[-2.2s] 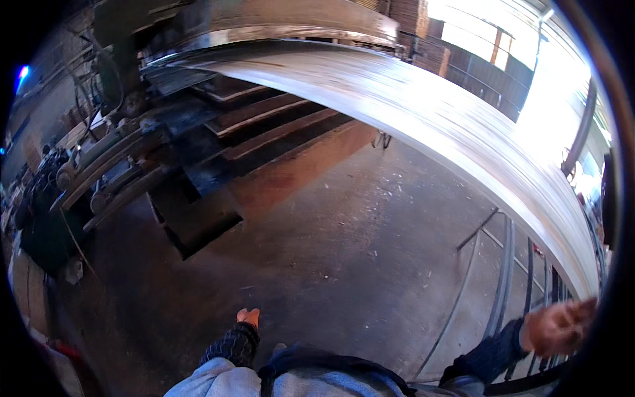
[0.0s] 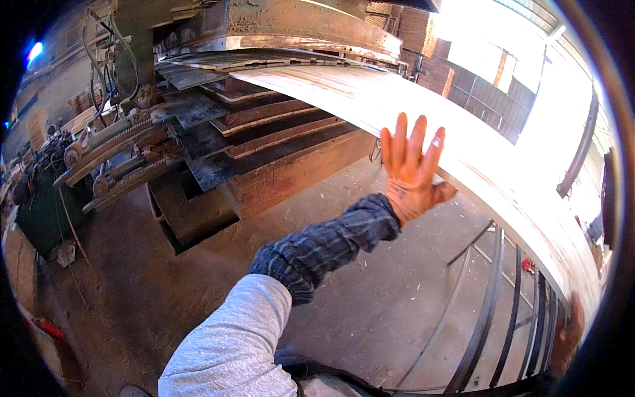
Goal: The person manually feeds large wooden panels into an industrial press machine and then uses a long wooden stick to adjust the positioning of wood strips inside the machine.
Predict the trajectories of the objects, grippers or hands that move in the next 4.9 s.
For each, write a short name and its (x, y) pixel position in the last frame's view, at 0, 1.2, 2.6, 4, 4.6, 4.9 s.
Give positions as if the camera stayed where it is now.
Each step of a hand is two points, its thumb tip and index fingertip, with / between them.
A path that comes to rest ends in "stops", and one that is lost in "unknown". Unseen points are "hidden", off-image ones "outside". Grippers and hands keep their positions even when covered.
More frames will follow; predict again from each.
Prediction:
large wooden panel: (486, 149) (532, 204) (559, 230) hidden hidden hidden
left hand: (459, 183)/(440, 132) (423, 168)/(424, 126) (215, 321)/(214, 321) (309, 258)/(305, 258) (320, 226)/(315, 228) (301, 235)/(298, 238)

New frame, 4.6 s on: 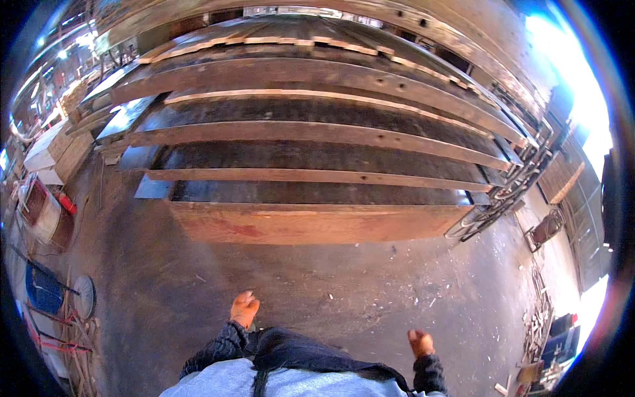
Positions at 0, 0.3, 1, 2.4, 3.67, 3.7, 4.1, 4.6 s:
left hand: (259, 303)/(256, 299) (232, 295)/(232, 294) (149, 327)/(152, 325) (165, 52)/(174, 49) (134, 294)/(142, 293) (137, 306)/(146, 305) (153, 384)/(168, 394) outside
right hand: (411, 331)/(412, 334) (335, 361)/(339, 361) outside outside outside outside outside outside

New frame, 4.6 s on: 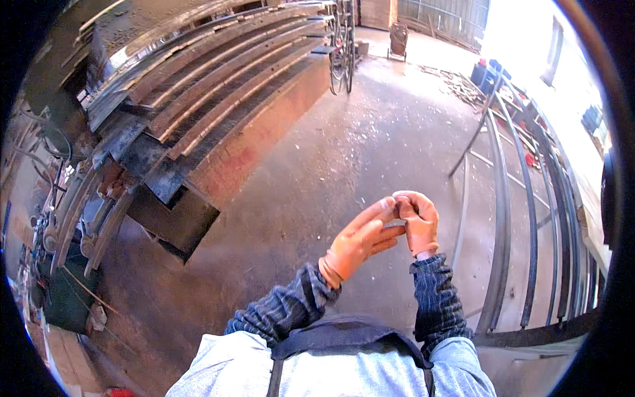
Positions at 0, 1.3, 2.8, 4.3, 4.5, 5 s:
large wooden panel: hidden (221, 66) (346, 98) (235, 84) (283, 66) (290, 77)
left hand: (376, 218)/(390, 205) (306, 236)/(323, 211) (238, 324)/(234, 322) (237, 340)/(233, 340) (243, 355)/(241, 358) (251, 361)/(251, 364)
right hand: (400, 201)/(396, 197) (329, 220)/(318, 214) (388, 162)/(379, 149) (199, 161)/(193, 143) (173, 111)/(166, 102) (229, 114)/(216, 98)

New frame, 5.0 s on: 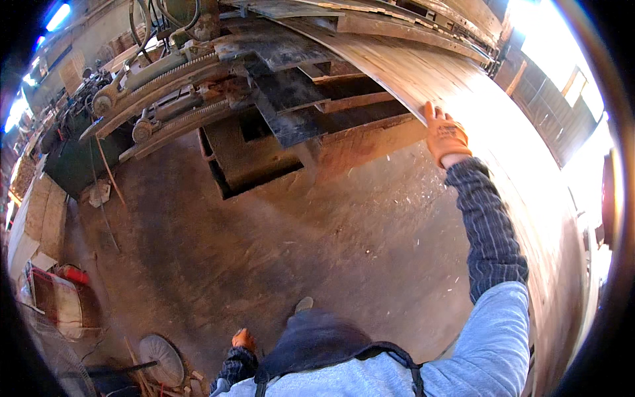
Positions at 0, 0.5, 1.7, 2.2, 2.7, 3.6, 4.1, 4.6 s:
large wooden panel: (506, 154) (524, 191) (554, 257) (565, 300) (559, 330) (569, 307) stops
left hand: (252, 336)/(249, 339) (328, 236)/(328, 227) (480, 338)/(484, 323) (427, 320)/(428, 309) (379, 315)/(384, 310) (390, 305)/(387, 303) (363, 297)/(361, 293) (290, 270)/(286, 269)
right hand: (435, 130)/(430, 103) (513, 263)/(517, 233) (503, 300)/(519, 267) (516, 296)/(532, 273) (523, 363)/(543, 341) (541, 336)/(556, 320) (538, 302)/(552, 288) (437, 187)/(443, 166)

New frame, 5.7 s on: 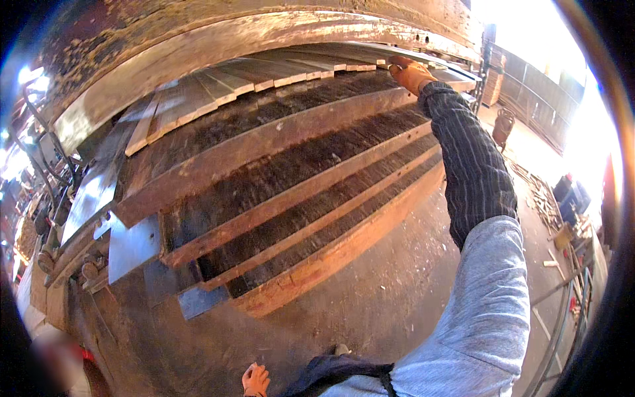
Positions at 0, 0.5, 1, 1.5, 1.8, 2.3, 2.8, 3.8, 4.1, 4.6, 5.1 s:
left hand: (249, 366)/(258, 361) (267, 369)/(273, 370) (252, 377)/(255, 378) outside/(218, 396) outside outside outside outside outside outside outside
right hand: (399, 66)/(398, 58) (373, 66)/(368, 61) (420, 86)/(423, 73) (243, 149)/(246, 134) (228, 170)/(253, 168) (376, 345)/(384, 338) outside outside outside outside outside

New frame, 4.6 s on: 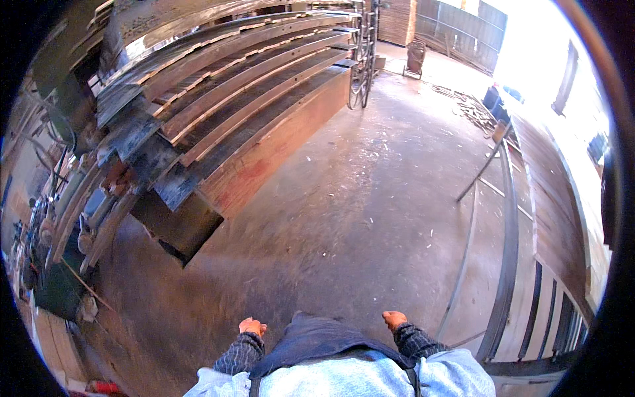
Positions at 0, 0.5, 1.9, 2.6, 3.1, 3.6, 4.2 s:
large wooden panel: hidden (256, 97) (256, 97) (339, 149) (334, 150) (314, 140) (375, 149)
left hand: (255, 320)/(255, 319) (260, 325)/(259, 328) (252, 321)/(241, 319) (209, 307)/(206, 299) (206, 272)/(208, 265) (211, 279)/(214, 270) (221, 336)/(224, 338)
right hand: (383, 314)/(383, 317) (384, 314)/(385, 315) (373, 307)/(375, 309) (320, 216)/(307, 201) (342, 221)/(338, 212) (428, 282)/(428, 281) (207, 189)/(199, 172)

